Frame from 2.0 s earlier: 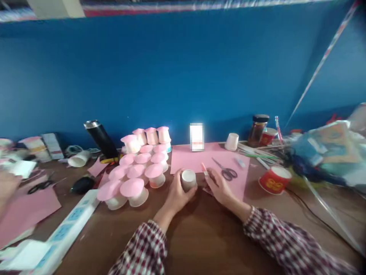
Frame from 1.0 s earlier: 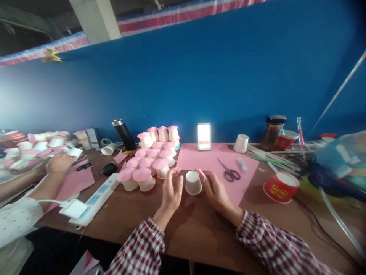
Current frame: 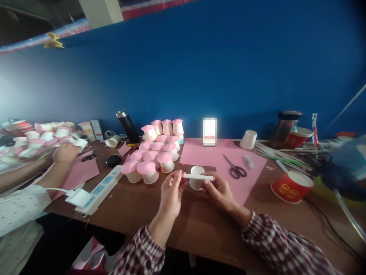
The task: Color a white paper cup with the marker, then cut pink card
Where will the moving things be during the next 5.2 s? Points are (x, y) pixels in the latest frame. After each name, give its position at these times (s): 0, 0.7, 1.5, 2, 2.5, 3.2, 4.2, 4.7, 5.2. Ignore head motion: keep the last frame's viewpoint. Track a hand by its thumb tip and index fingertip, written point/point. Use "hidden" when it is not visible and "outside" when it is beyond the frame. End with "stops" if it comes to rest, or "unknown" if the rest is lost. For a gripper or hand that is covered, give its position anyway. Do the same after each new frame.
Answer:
white marker pen: (197, 177) (196, 185) (223, 177) (225, 174) (225, 174) (219, 191) (157, 200) (197, 201) (192, 166)
pink marker cap: (180, 175) (192, 179) hidden hidden hidden (224, 172) hidden hidden (241, 158)
left hand: (180, 172)/(181, 171) (196, 184)/(202, 180) (225, 182)/(229, 182) (229, 178)/(232, 180) unknown
right hand: (205, 180)/(202, 176) (199, 190)/(195, 202) (229, 165)/(217, 168) (229, 160)/(222, 168) (229, 158)/(225, 169) (226, 163)/(219, 171) unknown

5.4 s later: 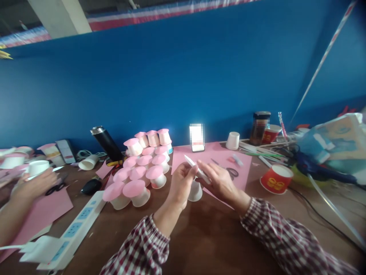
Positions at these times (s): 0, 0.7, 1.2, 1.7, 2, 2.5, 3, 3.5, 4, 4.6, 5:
white paper cup: (195, 192) (193, 171) (192, 172) (194, 173) (190, 173) (180, 176) (185, 172) (188, 172) (188, 172) (192, 174) (191, 174)
white marker pen: (197, 170) (217, 168) (212, 171) (211, 174) (213, 176) (216, 172) (216, 173) (208, 180) (214, 178) stops
left hand: (197, 164)/(197, 166) (191, 168)/(189, 165) (185, 170)/(190, 166) (187, 170)/(197, 168) (185, 171)/(194, 169) (176, 172)/(192, 170) (178, 170)/(189, 169) (182, 169)/(194, 166) (182, 169)/(191, 170) (188, 171)/(194, 171) (189, 171)/(194, 171)
right hand: (200, 178)/(195, 162) (214, 169)/(210, 160) (206, 178)/(205, 168) (207, 179)/(202, 174) (208, 181)/(205, 174) (213, 175)/(209, 168) (212, 175)/(208, 167) (204, 185)/(198, 176) (212, 180)/(206, 171) (207, 180)/(205, 177) (206, 181)/(204, 178)

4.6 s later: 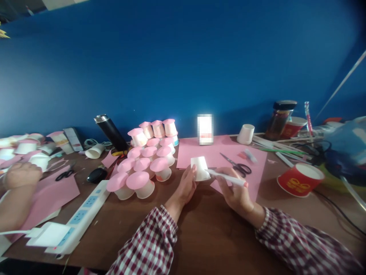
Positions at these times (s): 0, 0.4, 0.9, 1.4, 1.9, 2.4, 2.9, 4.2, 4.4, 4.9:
right hand: (218, 177)/(216, 173) (216, 177)/(214, 174) (216, 177)/(214, 173) (215, 177)/(213, 173) (215, 177)/(213, 173) (215, 177)/(214, 175) (215, 179)/(214, 181) (215, 177)/(213, 173) stops

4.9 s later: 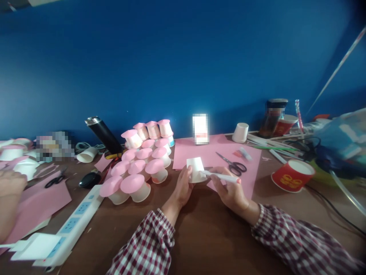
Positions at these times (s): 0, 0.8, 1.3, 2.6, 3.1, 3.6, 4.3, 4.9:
white marker pen: (221, 176) (222, 175) (223, 174) (222, 174) (224, 182) (220, 181) (216, 183) (217, 181)
left hand: (192, 166)/(197, 168) (189, 164)/(197, 165) (190, 164)/(201, 163) (188, 164)/(199, 166) (186, 162)/(195, 162) unknown
right hand: (212, 176)/(210, 173) (214, 174)/(211, 173) (215, 172)/(212, 172) (215, 172)/(213, 179) (216, 180)/(211, 175) (211, 181)/(208, 179) (208, 183)/(206, 182) (209, 181)/(206, 181)

